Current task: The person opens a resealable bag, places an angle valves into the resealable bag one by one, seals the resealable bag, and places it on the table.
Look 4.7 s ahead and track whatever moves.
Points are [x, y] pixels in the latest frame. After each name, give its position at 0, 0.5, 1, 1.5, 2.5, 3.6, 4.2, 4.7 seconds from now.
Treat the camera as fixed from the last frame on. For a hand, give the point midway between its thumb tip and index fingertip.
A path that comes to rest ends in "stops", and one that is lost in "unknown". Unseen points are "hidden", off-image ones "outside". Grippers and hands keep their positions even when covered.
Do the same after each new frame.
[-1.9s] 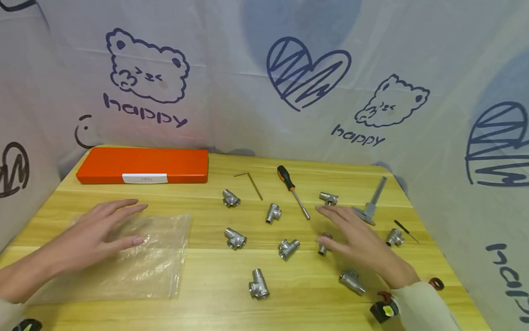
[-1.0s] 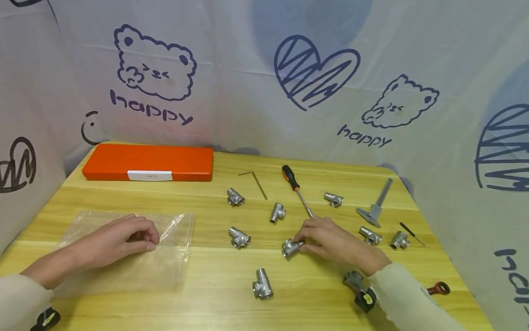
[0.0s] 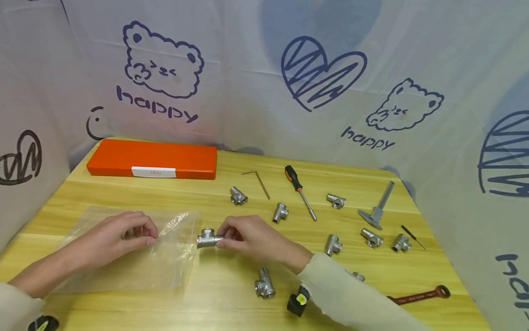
clear resealable plastic bag: [132, 253] [132, 252] [131, 252] [130, 252] [128, 252] [128, 252] [129, 252] [121, 254]
silver angle valve: [209, 239] [177, 251] [124, 254] stops
silver angle valve: [242, 237] [242, 237] [242, 237] [241, 235] [155, 244] stops
silver angle valve: [281, 212] [281, 212] [281, 212] [281, 212] [281, 212] [279, 213] [234, 224] [170, 243]
left hand: [160, 236] [158, 234] [155, 234] [154, 235] [153, 235] [153, 236] [152, 235] [148, 235]
right hand: [220, 237] [188, 247] [232, 226] [248, 235] [190, 232] [282, 213] [240, 223] [187, 231]

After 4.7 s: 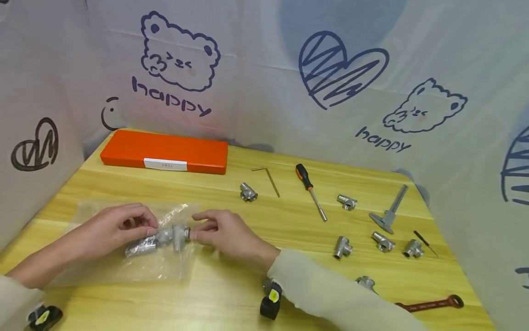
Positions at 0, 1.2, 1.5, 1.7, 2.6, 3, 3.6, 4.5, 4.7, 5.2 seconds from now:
silver angle valve: [248, 192] [209, 236] [172, 240] hidden hidden hidden hidden hidden hidden hidden
silver angle valve: [272, 282] [272, 282] [272, 282] [272, 282] [260, 250] [254, 243] [161, 233] stops
silver angle valve: [342, 247] [342, 247] [342, 247] [342, 247] [342, 247] [342, 247] [342, 247] [341, 249] [331, 251] [305, 239]
right hand: [197, 225] [219, 232] [197, 238] [228, 238] [269, 252] [260, 240] [188, 228] [336, 236] [330, 241] [307, 233]

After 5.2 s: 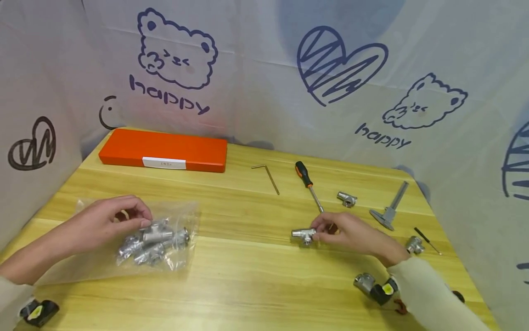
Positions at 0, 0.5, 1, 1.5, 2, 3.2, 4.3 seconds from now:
silver angle valve: [304, 236] [217, 221] [176, 224] [163, 218] stops
silver angle valve: [347, 199] [347, 199] [347, 199] [347, 199] [347, 199] [346, 199] [226, 214]
right hand: [307, 231] [228, 218] [184, 220] [249, 204] [343, 189] [345, 201] [236, 216]

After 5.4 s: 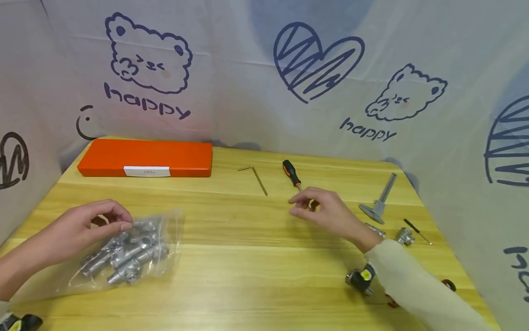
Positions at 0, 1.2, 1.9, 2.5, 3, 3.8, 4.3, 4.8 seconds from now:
silver angle valve: [376, 231] [369, 229] [253, 224] [162, 232] hidden hidden hidden hidden
silver angle valve: [355, 279] [355, 279] [355, 279] [355, 279] [355, 279] [355, 279] [359, 281] [345, 269]
right hand: [287, 207] [368, 230] [260, 220] [173, 233] [207, 226] [350, 253] [350, 266] [343, 259]

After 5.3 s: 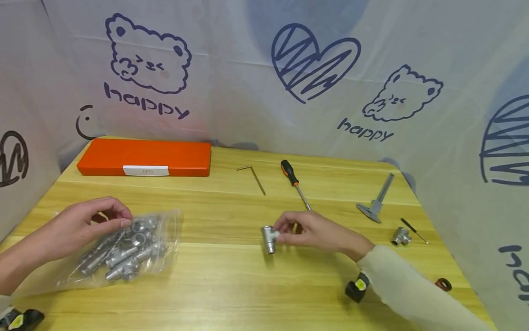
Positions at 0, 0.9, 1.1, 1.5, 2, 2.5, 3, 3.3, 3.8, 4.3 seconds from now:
silver angle valve: [270, 239] [162, 233] hidden hidden hidden hidden hidden hidden hidden hidden
silver angle valve: [401, 236] [401, 236] [401, 236] [401, 236] [401, 236] [401, 243] [397, 251] [392, 255] [387, 253] [360, 239]
right hand: [273, 233] [177, 225] [207, 218] [312, 206] [399, 218] [396, 233] [392, 243] [389, 245] [385, 248] [359, 234]

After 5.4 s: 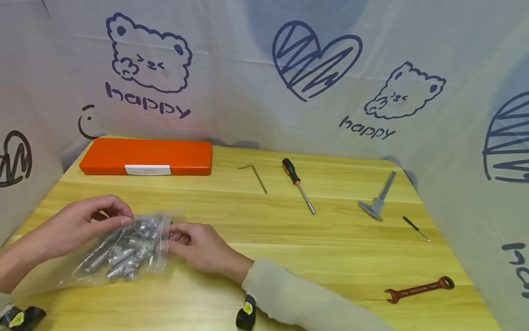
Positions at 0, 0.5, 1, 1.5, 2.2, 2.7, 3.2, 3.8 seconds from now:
clear resealable plastic bag: [106, 250] [113, 248] [116, 250] [165, 235] [201, 221] stops
left hand: [135, 217] [158, 210] [183, 211] [147, 181] [148, 184] [158, 179] [158, 178] [167, 178]
right hand: [166, 238] [157, 271] [161, 271] [222, 227] [249, 176] [256, 178] [257, 177] [251, 180]

